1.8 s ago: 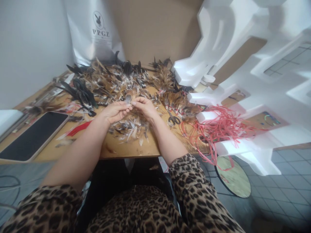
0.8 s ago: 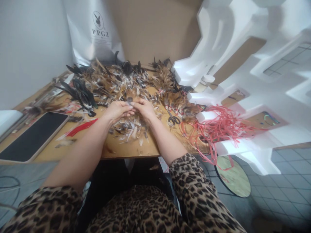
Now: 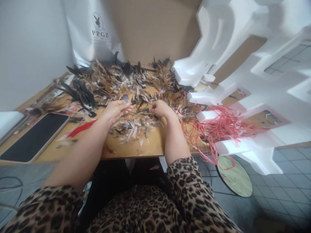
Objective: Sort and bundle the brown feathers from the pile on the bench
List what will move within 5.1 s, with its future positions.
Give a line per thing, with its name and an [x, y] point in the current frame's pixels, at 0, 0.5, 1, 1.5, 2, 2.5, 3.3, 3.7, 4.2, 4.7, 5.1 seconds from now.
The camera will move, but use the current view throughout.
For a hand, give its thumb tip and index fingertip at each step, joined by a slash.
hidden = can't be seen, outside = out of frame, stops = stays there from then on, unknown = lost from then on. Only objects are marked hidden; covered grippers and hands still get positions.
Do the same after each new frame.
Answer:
left hand: [130, 105]/[131, 105] [130, 104]/[131, 104] [131, 105]/[131, 105] [131, 105]/[132, 104] [132, 106]/[132, 107] [128, 104]/[129, 105] [126, 102]/[127, 102] [126, 101]/[125, 101] [127, 102]/[128, 102] [134, 107]/[133, 108] [134, 107]/[133, 109]
right hand: [152, 111]/[151, 112] [146, 108]/[148, 110] [146, 99]/[149, 101] [133, 103]/[136, 104] [132, 103]/[135, 104] [149, 92]/[149, 93] [133, 108]/[133, 108] [130, 113]/[129, 113] [129, 113]/[129, 113] [132, 101]/[135, 104] [135, 100]/[137, 104]

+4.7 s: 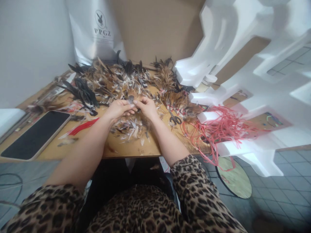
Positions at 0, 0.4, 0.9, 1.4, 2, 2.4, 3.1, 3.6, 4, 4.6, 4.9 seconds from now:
bunch of brown feathers: [130, 99] [131, 99] [125, 95] [125, 95] [129, 98] [130, 98] [131, 97] [129, 96] [131, 97] [127, 95] [125, 94]
left hand: [135, 107]/[135, 108] [135, 106]/[134, 108] [129, 101]/[129, 102] [129, 101]/[129, 102] [133, 106]/[134, 104] [134, 107]/[134, 105] [135, 104]/[135, 104] [133, 103]/[134, 104] [135, 105]/[135, 105] [132, 102]/[131, 102] [131, 101]/[131, 101]
right hand: [134, 101]/[137, 104] [137, 99]/[139, 103] [148, 107]/[148, 109] [138, 115]/[138, 116] [141, 95]/[142, 98] [140, 95]/[141, 98] [135, 99]/[139, 103] [137, 96]/[140, 102] [136, 98]/[139, 103] [134, 99]/[135, 103] [129, 105]/[131, 108]

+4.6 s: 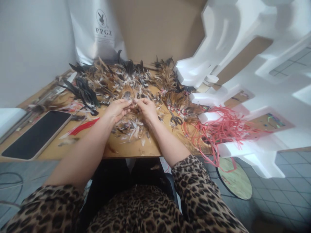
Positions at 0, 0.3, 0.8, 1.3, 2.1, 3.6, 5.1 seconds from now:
left hand: [133, 102]/[132, 102] [132, 101]/[132, 101] [133, 102]/[134, 103] [137, 106]/[136, 107] [131, 102]/[131, 102] [136, 107]/[137, 107] [132, 105]/[133, 106]
right hand: [135, 99]/[136, 103] [130, 105]/[132, 108] [135, 102]/[136, 105] [136, 101]/[136, 102] [155, 99]/[153, 100] [144, 96]/[145, 100] [141, 101]/[141, 101]

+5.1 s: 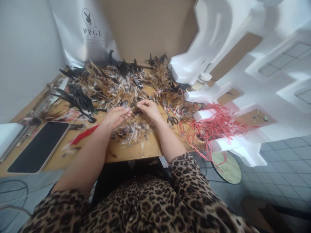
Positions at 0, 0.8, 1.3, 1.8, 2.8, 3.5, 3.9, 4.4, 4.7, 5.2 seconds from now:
dark pointed feather: hidden hidden [138, 102] [134, 103] [134, 101] [128, 97] [129, 98] stops
right hand: [137, 106]/[138, 106] [140, 103]/[143, 106] [137, 103]/[140, 106] [133, 108]/[135, 110] [142, 102]/[143, 104] [144, 107]/[141, 107] [146, 101]/[143, 100] [148, 99]/[148, 96] [137, 103]/[138, 105] [139, 103]/[141, 106]

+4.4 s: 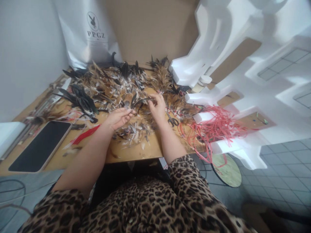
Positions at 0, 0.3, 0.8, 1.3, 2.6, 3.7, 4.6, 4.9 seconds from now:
right hand: [150, 101]/[149, 97] [139, 104]/[140, 106] [140, 104]/[142, 107] [138, 104]/[140, 108] [143, 101]/[145, 101] [136, 108]/[137, 110] [135, 108]/[135, 107] [132, 111]/[133, 107]

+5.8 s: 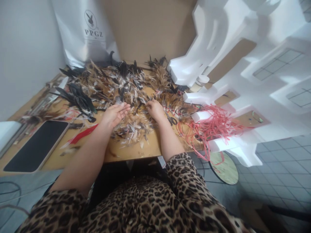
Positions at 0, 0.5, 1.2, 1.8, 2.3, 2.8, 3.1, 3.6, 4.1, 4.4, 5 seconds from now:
bunch of brown feathers: [120, 98] [122, 100] [128, 102] [129, 103] [130, 103] [128, 102] [126, 101] [125, 101] stops
dark pointed feather: [122, 93] [125, 94] [131, 98] [135, 100] [136, 99] [132, 98] [130, 97] [129, 96] [127, 94] stops
small brown feather: hidden hidden hidden hidden hidden hidden hidden [143, 107] [131, 109] [131, 103] [131, 99]
left hand: [125, 105]/[126, 104] [128, 106]/[128, 106] [132, 109]/[132, 110] [132, 110]/[132, 111] [133, 111]/[133, 112] [131, 109]/[132, 110] [130, 108]/[131, 109] [130, 108]/[131, 109] [129, 107]/[128, 108] [128, 106]/[129, 105] [129, 105]/[131, 106]
right hand: [148, 106]/[146, 106] [146, 102]/[146, 103] [135, 104]/[137, 106] [133, 104]/[136, 107] [132, 106]/[135, 108] [147, 104]/[147, 105] [151, 112]/[149, 111] [146, 108]/[146, 109] [133, 112]/[133, 113] [135, 108]/[133, 110] [130, 112]/[130, 112]

